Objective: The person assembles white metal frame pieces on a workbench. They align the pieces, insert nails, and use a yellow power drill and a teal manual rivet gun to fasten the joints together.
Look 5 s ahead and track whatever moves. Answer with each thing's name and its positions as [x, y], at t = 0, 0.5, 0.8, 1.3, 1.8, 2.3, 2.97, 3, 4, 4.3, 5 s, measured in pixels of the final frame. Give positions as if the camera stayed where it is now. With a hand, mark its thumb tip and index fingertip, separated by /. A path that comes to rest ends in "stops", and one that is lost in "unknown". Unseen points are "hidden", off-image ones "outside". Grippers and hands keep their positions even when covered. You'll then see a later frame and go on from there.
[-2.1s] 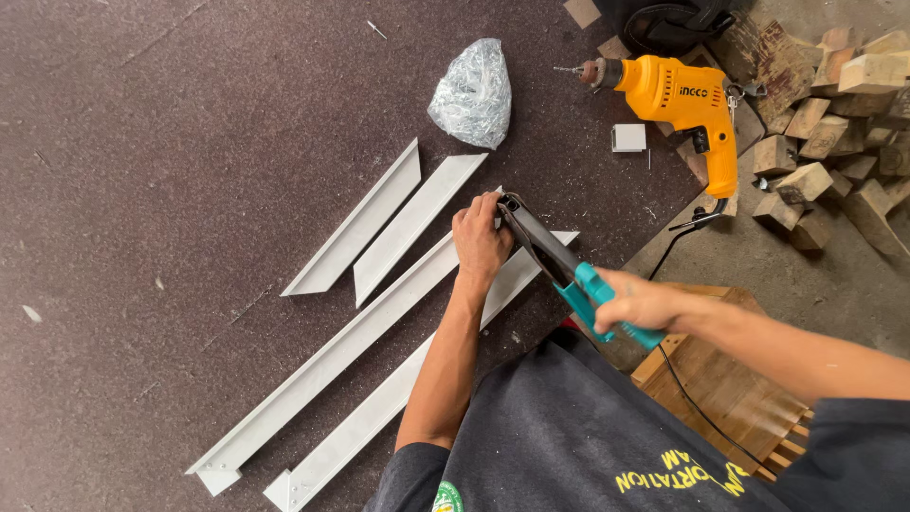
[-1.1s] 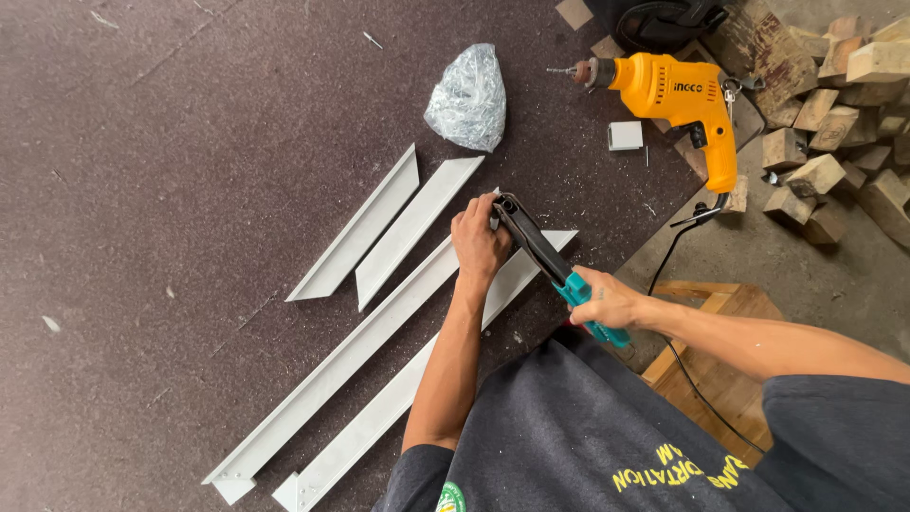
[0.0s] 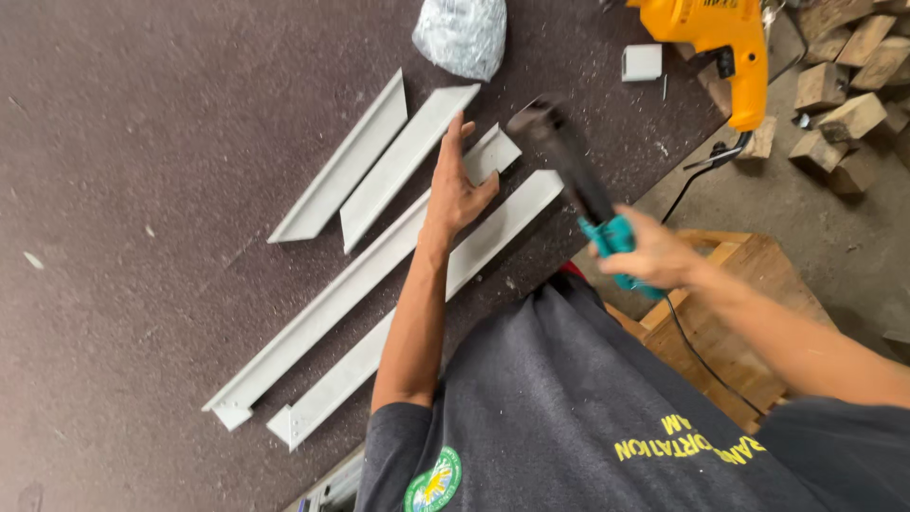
teal-handled rivet gun: [583, 188] [661, 138] [581, 116] [565, 126] stops
yellow power drill: [711, 26] [711, 26] [711, 26] [711, 26] [711, 26] [711, 26] [711, 26] [711, 26] [711, 26] [711, 26] [663, 48]
long white metal frame piece: [387, 336] [423, 307] [394, 310] [389, 326] [383, 327] [378, 321] [395, 320] [399, 320] [409, 336] [407, 348] [398, 356]
small white corner bracket: [641, 63] [641, 63] [641, 63] [603, 81] [518, 202] [510, 212] [521, 207] [523, 205] [524, 213] [522, 217] [518, 219]
left hand: [489, 179]/[456, 114] [501, 254]/[479, 213] [475, 268]/[458, 225] [486, 254]/[469, 222] [484, 255]/[469, 240] [493, 261]/[467, 232] [524, 236]/[502, 192] [527, 235]/[504, 192] [523, 242]/[511, 193] stops
right hand: [608, 268]/[598, 235] [648, 204]/[673, 181] [604, 117]/[610, 108] [613, 82]/[628, 68] [529, 198]/[527, 191] [515, 205]/[500, 199] [537, 224]/[529, 190] [535, 222]/[529, 189] [530, 226]/[536, 186] [715, 83]/[761, 36] [730, 28]/[691, 43]

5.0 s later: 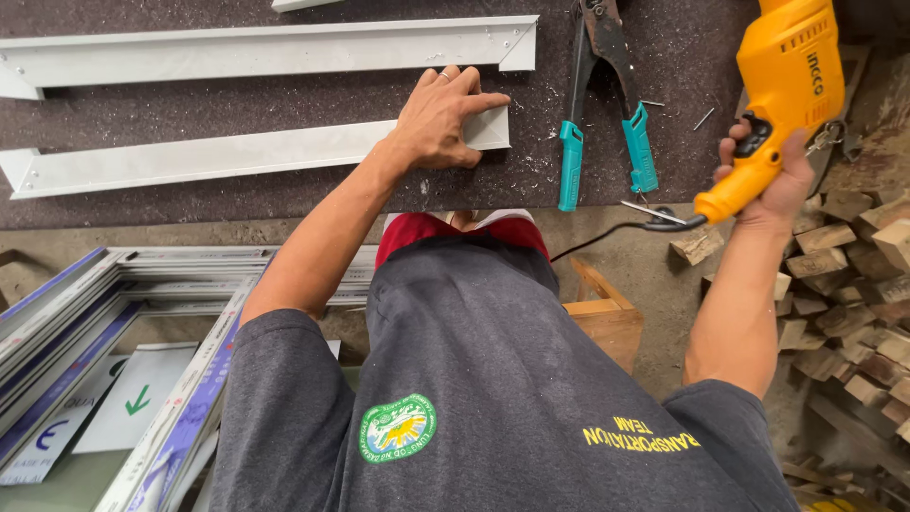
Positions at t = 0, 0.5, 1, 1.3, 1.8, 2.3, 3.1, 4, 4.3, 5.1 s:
yellow power drill: [791, 78] [746, 128] [528, 132] [548, 134] [548, 126] [577, 152] [597, 151] [763, 60] [748, 60] [748, 60]
long white metal frame piece: [256, 152] [282, 154] [292, 152] [294, 155] [294, 158] [292, 157] [281, 158] [241, 152] stops
small white corner bracket: [492, 128] [498, 126] [510, 125] [511, 124] [517, 128] [516, 129] [505, 128] [485, 124] [484, 131] [482, 123]
left hand: [472, 161]/[506, 99] [478, 151]/[508, 96] [490, 148]/[519, 97] [490, 147]/[518, 96] [495, 146]/[524, 100] [494, 149]/[522, 105] [486, 152]/[514, 100] [470, 153]/[492, 92] [467, 160]/[490, 101] [465, 154]/[487, 93]
right hand: [801, 130]/[761, 114] [834, 282]/[832, 231] [701, 268]/[730, 176] [702, 263]/[734, 165] [707, 226]/[712, 127] [712, 243]/[717, 141] [695, 227]/[693, 121] [759, 112]/[813, 101] outside outside

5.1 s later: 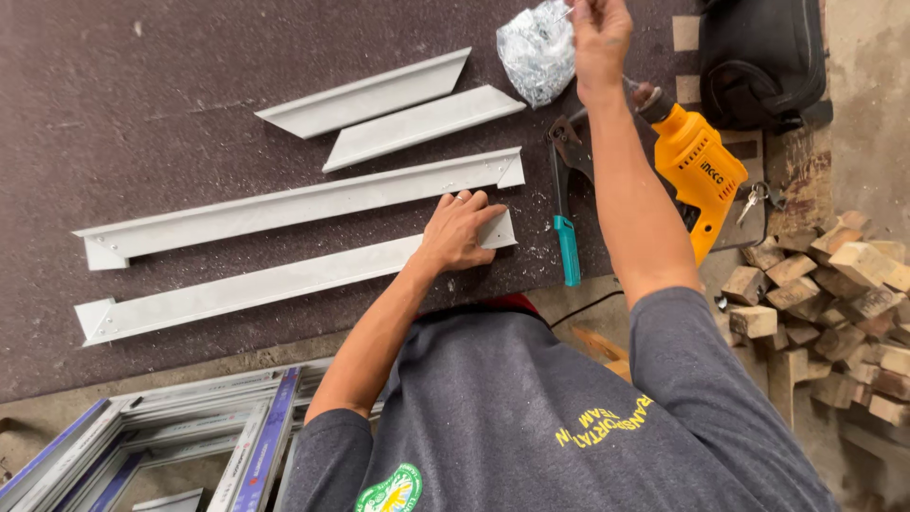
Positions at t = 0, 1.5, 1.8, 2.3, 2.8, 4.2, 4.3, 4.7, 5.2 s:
teal-handled rivet gun: [569, 185] [569, 185] [588, 219] [556, 290] [558, 285] [526, 294] [525, 291] [538, 303] [521, 303]
long white metal frame piece: [299, 277] [287, 262] [287, 270] [290, 269] [282, 272] [305, 249] [308, 247] [301, 251] [298, 253]
small white corner bracket: [500, 230] [499, 222] [498, 220] [509, 214] [509, 216] [498, 214] [500, 212] [497, 215] [496, 220]
small silver rivet: [572, 10] [495, 226] [495, 226] [495, 226] hidden hidden hidden hidden hidden
left hand: [489, 257]/[502, 207] [484, 250]/[500, 201] [483, 246]/[499, 198] [494, 235]/[508, 193] [494, 236]/[508, 197] [482, 242]/[502, 196] stops
right hand: [573, 6]/[571, 7] [536, 206]/[596, 148] [592, 233]/[589, 188] [566, 284]/[566, 241] [555, 282]/[562, 257] [510, 340]/[515, 345] [503, 339]/[513, 339] [542, 351]/[538, 317] [497, 351]/[502, 340]

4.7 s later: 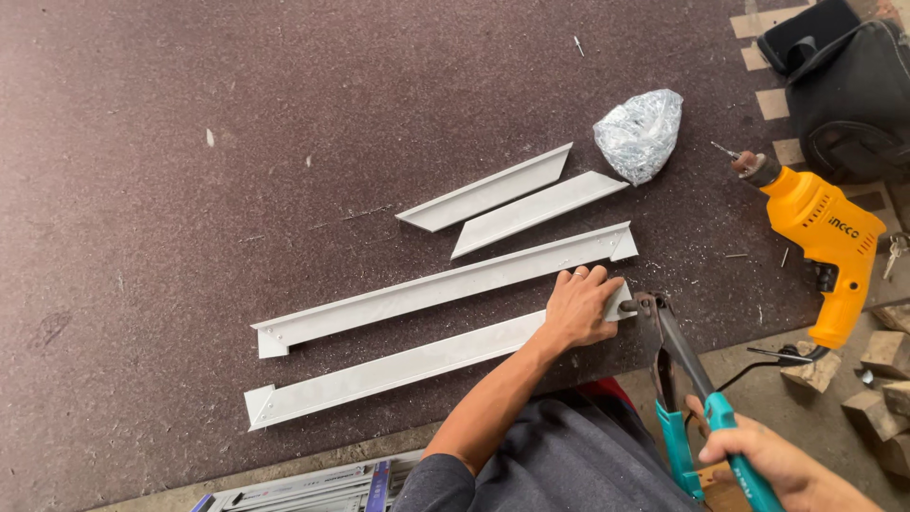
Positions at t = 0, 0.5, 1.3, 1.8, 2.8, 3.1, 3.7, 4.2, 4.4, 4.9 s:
teal-handled rivet gun: [688, 387] [665, 390] [700, 391] [671, 411] [667, 410] [652, 407] [674, 405] [655, 408] [655, 408] [651, 401]
long white metal frame piece: [441, 357] [438, 360] [443, 353] [433, 362] [425, 357] [417, 361] stops
right hand: [710, 444]/[689, 406] [651, 450]/[652, 437] [712, 423]/[715, 358] [673, 448]/[663, 442] [671, 453]/[671, 423] [648, 452]/[643, 447] [692, 450]/[690, 381] [664, 434]/[651, 445] [655, 434]/[653, 449] [645, 448]/[655, 442]

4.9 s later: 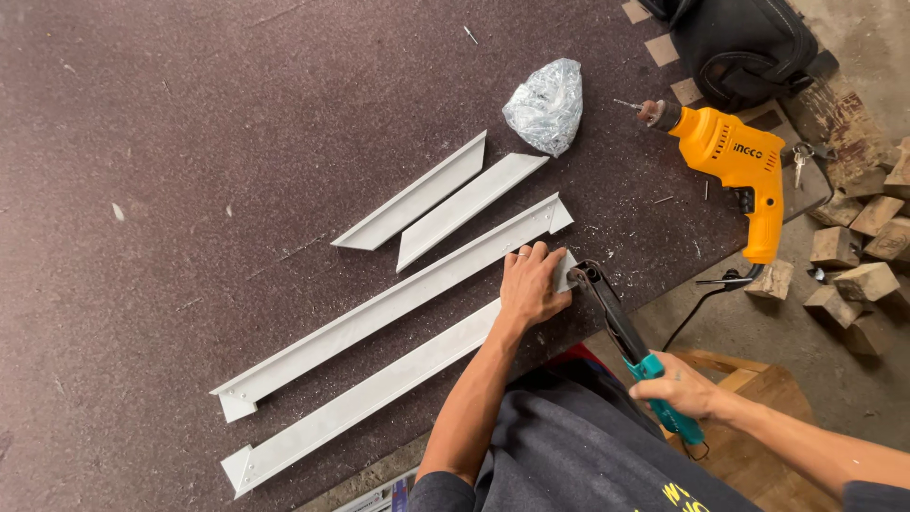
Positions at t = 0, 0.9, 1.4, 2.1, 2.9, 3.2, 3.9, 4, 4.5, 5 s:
teal-handled rivet gun: [628, 347] [683, 251] [646, 227] stops
yellow power drill: [731, 151] [731, 151] [736, 191] [795, 193] [693, 272] [690, 274] [682, 256] [682, 254] [687, 244] [683, 254]
long white metal frame piece: [391, 306] [417, 306] [448, 311] stops
long white metal frame piece: [398, 378] [427, 367] [469, 369] [484, 366] [450, 378] [448, 380] [453, 378] [454, 376] [461, 375] [461, 372]
small white corner bracket: [566, 269] [585, 269] [614, 274] [645, 266] [587, 270] [585, 269] [588, 267] [591, 267] stops
left hand: [563, 296]/[563, 253] [565, 304]/[563, 258] [582, 313]/[559, 277] [589, 310]/[570, 270] [598, 293]/[577, 274] [598, 291]/[576, 274] [591, 315]/[578, 265] [591, 317]/[583, 268] stops
right hand: [635, 392]/[643, 383] [663, 286]/[677, 274] [722, 219]/[749, 198] [776, 239]/[758, 222] [797, 344]/[777, 266] [793, 348]/[783, 271] [784, 309]/[749, 248] [786, 307]/[744, 245] [779, 293]/[737, 230] [774, 299]/[727, 237]

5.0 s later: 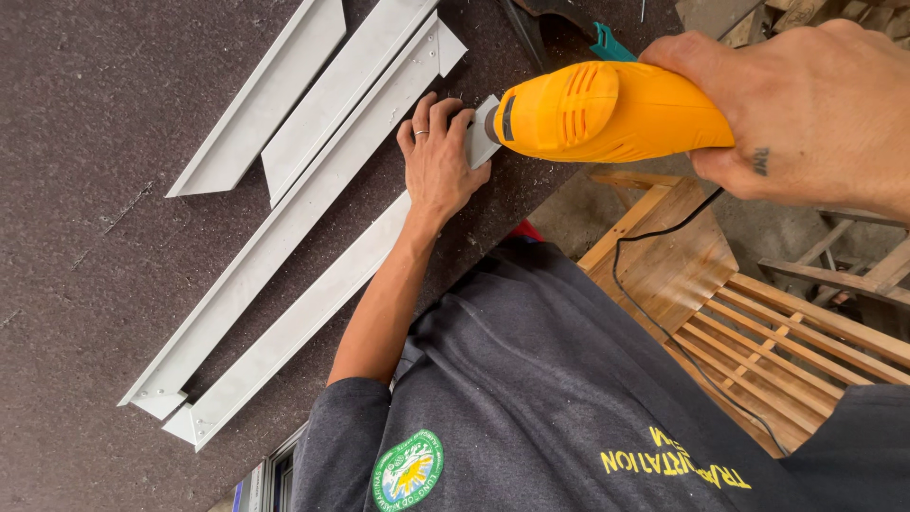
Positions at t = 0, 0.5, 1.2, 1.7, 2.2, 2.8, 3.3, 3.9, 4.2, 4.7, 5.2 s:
teal-handled rivet gun: [557, 28] [557, 28] [557, 28] [557, 28] outside [680, 126] [640, 142] [607, 145] [566, 152] [565, 137] [593, 130]
yellow power drill: [603, 114] [597, 117] outside outside stops
long white metal frame piece: [333, 282] [333, 280] [343, 276] [403, 162] stops
small white corner bracket: [482, 119] [479, 122] [497, 121] [557, 82] stops
small silver rivet: hidden hidden hidden hidden hidden outside [630, 4] [617, 18] [555, 40] [525, 44] [525, 22]
left hand: [485, 169]/[472, 113] [483, 166]/[470, 110] [453, 152]/[446, 142] outside outside outside [599, 6]/outside [591, 24]/[620, 13] [558, 11]/outside [515, 16]/[518, 17] [506, 20]/[513, 7]
right hand: [704, 151]/[660, 56] [717, 143]/[651, 53] [690, 43]/outside [656, 40]/outside [513, 64]/outside [684, 178]/[654, 105] [636, 188]/[604, 138] [591, 190]/[582, 143] [554, 195]/[548, 160] [546, 177]/[560, 121] [611, 158]/[567, 138]

